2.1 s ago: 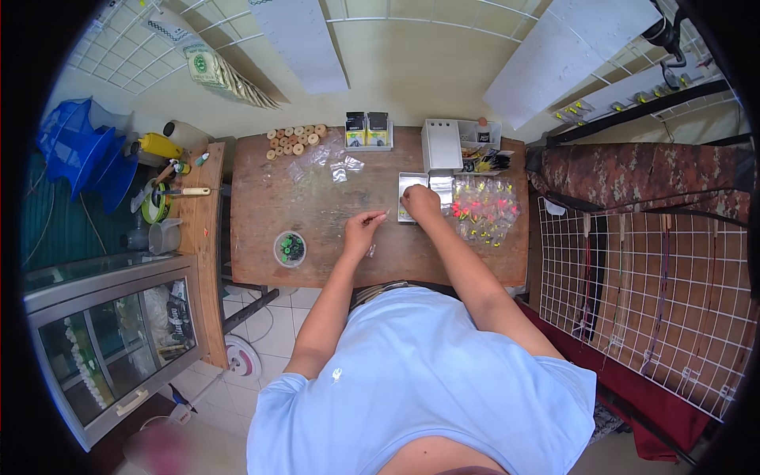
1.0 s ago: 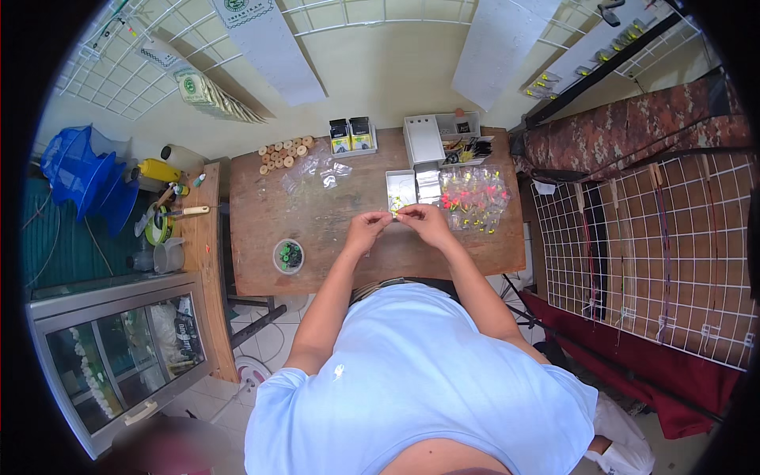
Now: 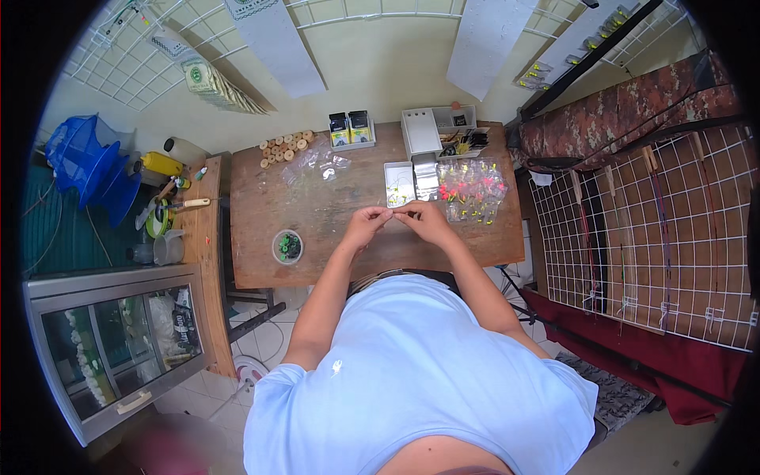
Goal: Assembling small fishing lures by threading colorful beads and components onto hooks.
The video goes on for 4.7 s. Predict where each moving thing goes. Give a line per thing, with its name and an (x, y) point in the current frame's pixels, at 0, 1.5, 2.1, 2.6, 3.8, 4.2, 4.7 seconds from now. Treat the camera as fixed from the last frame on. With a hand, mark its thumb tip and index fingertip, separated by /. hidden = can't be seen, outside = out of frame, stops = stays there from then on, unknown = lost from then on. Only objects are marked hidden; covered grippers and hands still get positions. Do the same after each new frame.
small yellow lure hook: (393, 211) (394, 212) (393, 208) (394, 209) (402, 220) (398, 227) (389, 225)
left hand: (390, 213)/(392, 215) (390, 213)/(394, 216) (386, 208)/(392, 208) (393, 216)/(392, 204) (364, 254)/(362, 235) stops
right hand: (398, 217)/(394, 211) (395, 216)/(401, 214) (400, 209)/(398, 212) (397, 214)/(398, 211) (404, 215)/(403, 221) (397, 233)/(400, 230) (393, 229)/(393, 225)

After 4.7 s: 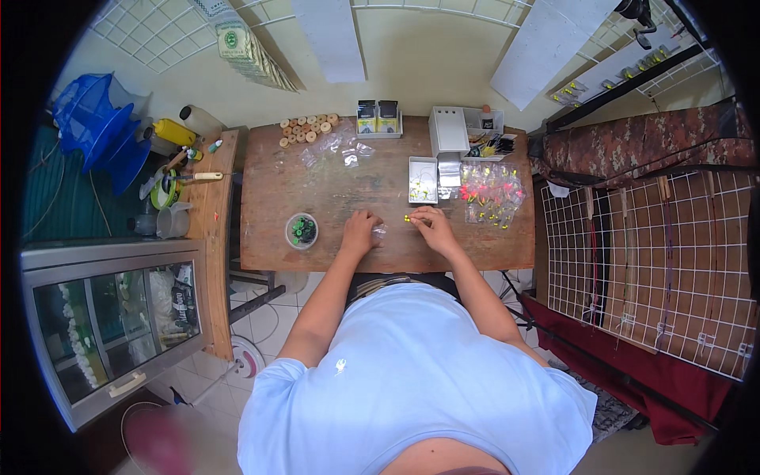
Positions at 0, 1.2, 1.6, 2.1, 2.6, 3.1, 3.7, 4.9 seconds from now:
small yellow lure hook: (407, 218) (413, 215) (410, 223) (419, 212) (425, 202) (426, 206) (434, 209) (419, 210)
small clear plastic bag: (379, 232) (378, 229) (378, 229) (379, 233) (384, 222) (389, 215) (390, 218) (381, 224)
left hand: (379, 245)/(380, 225) (375, 242)/(382, 220) (374, 243)/(380, 222) (380, 244)/(382, 226) (397, 230)/(390, 213) (405, 224)/(398, 208) (407, 226)/(400, 210) (397, 229)/(390, 216)
right hand: (411, 223)/(411, 219) (416, 221)/(419, 218) (415, 224)/(416, 221) (422, 212)/(422, 215) (426, 206)/(425, 205) (430, 208)/(429, 207) (436, 200)/(433, 207) (419, 214)/(421, 209)

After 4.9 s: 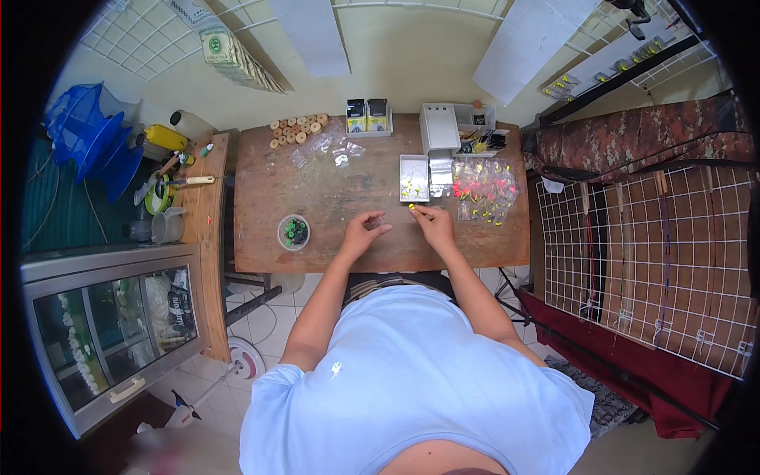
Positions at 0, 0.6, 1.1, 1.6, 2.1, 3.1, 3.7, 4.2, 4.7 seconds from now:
small yellow lure hook: (412, 208) (415, 208) (421, 206) (428, 208) (445, 224) (410, 204) (412, 201) (411, 190) (406, 191)
small clear plastic bag: (374, 223) (377, 217) (385, 213) (390, 209) (415, 217) (376, 215) (377, 207) stops
left hand: (390, 228)/(383, 215) (391, 223)/(386, 209) (398, 219)/(392, 206) (406, 212)/(399, 199) (429, 218)/(421, 207) (389, 217)/(385, 206) (390, 210)/(385, 198) (389, 208)/(386, 196) (393, 210)/(389, 192)
right hand: (412, 212)/(415, 207) (412, 213)/(412, 208) (415, 213)/(416, 212) (427, 212)/(425, 213) (451, 225)/(449, 223) (413, 207)/(412, 203) (413, 204)/(415, 203) (412, 196)/(413, 186) (408, 191)/(409, 185)

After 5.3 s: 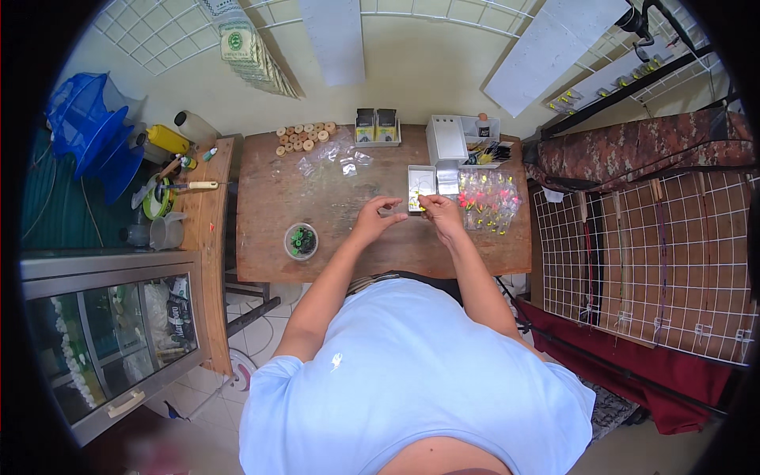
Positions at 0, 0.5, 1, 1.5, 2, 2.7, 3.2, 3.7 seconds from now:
small yellow lure hook: (420, 202) (414, 202) (407, 200) (402, 206) (405, 205) (413, 209) hidden hidden
right hand: (419, 198)/(419, 201) (414, 204)/(416, 204) (411, 202)/(412, 195) (408, 208)/(407, 204) (411, 207)/(412, 194) (414, 213)/(413, 201) (428, 202)/(424, 198) (429, 200)/(425, 196)

